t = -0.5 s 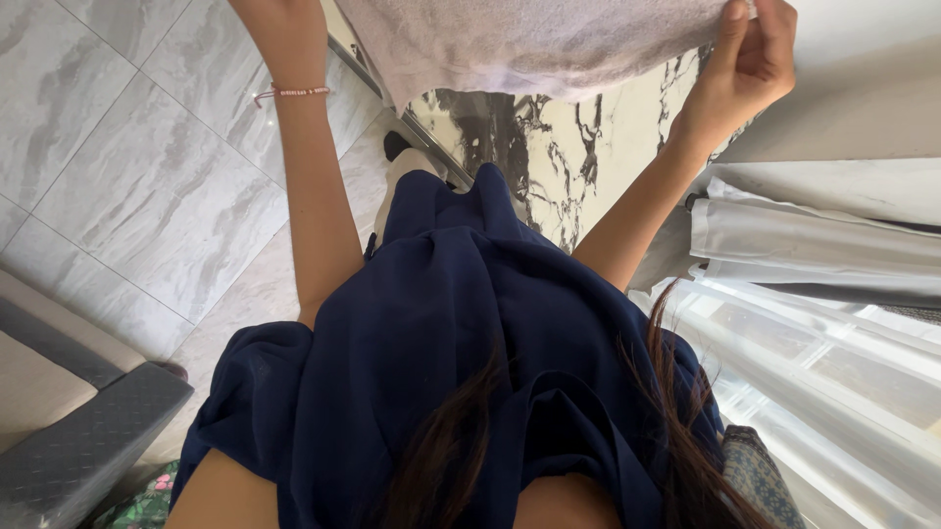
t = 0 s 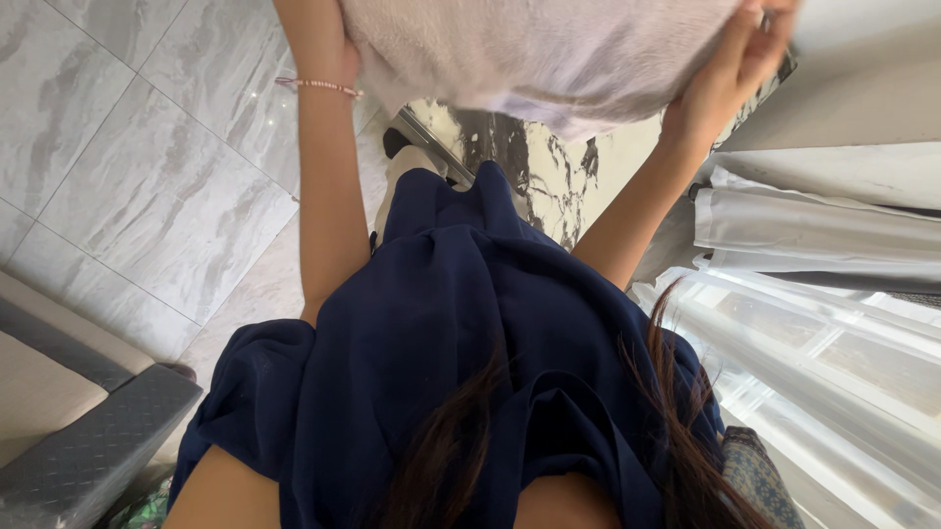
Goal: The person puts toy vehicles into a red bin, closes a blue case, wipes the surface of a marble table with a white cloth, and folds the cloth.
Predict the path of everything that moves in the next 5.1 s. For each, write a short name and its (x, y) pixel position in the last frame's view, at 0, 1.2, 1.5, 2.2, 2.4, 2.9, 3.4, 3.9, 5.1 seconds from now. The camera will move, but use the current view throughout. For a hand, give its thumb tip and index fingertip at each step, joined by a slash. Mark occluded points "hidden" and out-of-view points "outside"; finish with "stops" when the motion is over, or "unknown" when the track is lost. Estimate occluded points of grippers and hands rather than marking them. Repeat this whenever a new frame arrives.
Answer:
white cloth: (537, 56) (528, 16) (494, 43) (475, 35) (497, 38) (377, 52) (380, 43) (397, 8) outside
left hand: outside (531, 71)/(534, 44) (438, 12)/outside outside outside (374, 11)/outside (341, 0)/outside outside outside
right hand: (759, 5)/outside outside outside outside outside (438, 44)/(394, 32) outside outside (547, 19)/outside

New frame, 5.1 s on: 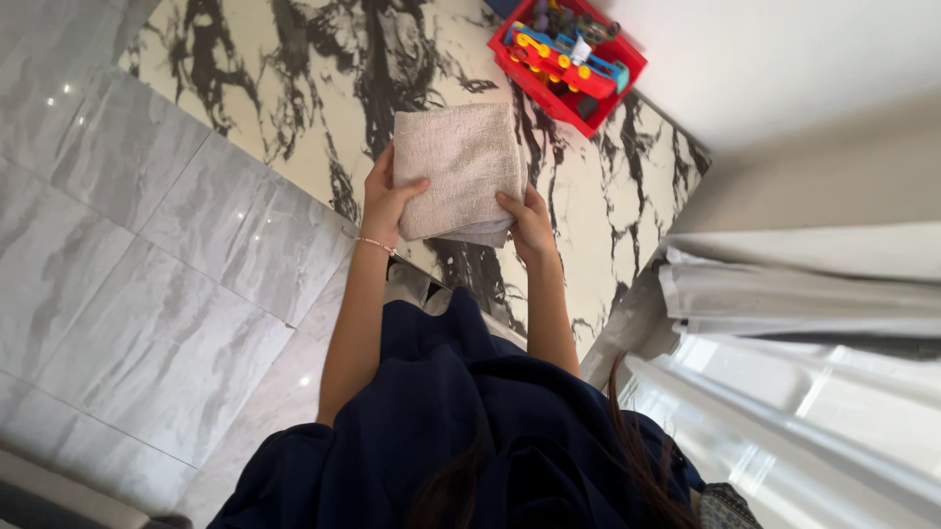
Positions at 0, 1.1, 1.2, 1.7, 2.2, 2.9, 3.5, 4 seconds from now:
white cloth: (457, 170) outside outside outside outside outside outside outside
left hand: (429, 188)/(400, 143) outside outside outside outside outside outside outside
right hand: (497, 197)/(498, 179) outside outside outside outside outside outside outside

